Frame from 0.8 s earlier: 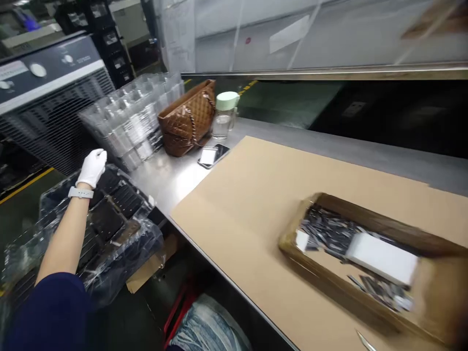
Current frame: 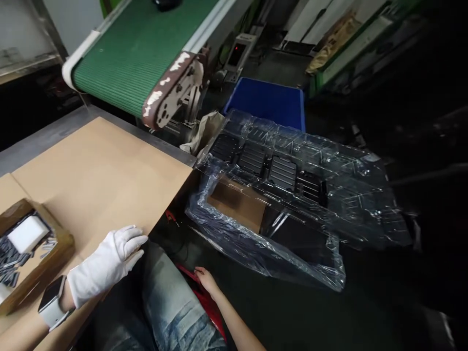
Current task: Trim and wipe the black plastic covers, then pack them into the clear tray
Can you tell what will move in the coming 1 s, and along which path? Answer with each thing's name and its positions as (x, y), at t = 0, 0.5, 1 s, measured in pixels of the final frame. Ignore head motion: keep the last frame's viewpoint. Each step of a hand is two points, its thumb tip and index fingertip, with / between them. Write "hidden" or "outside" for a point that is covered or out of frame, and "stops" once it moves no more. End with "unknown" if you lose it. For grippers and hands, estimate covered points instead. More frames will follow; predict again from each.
left hand: (142, 248)/(149, 239) (145, 249)/(157, 239) (152, 240)/(160, 232)

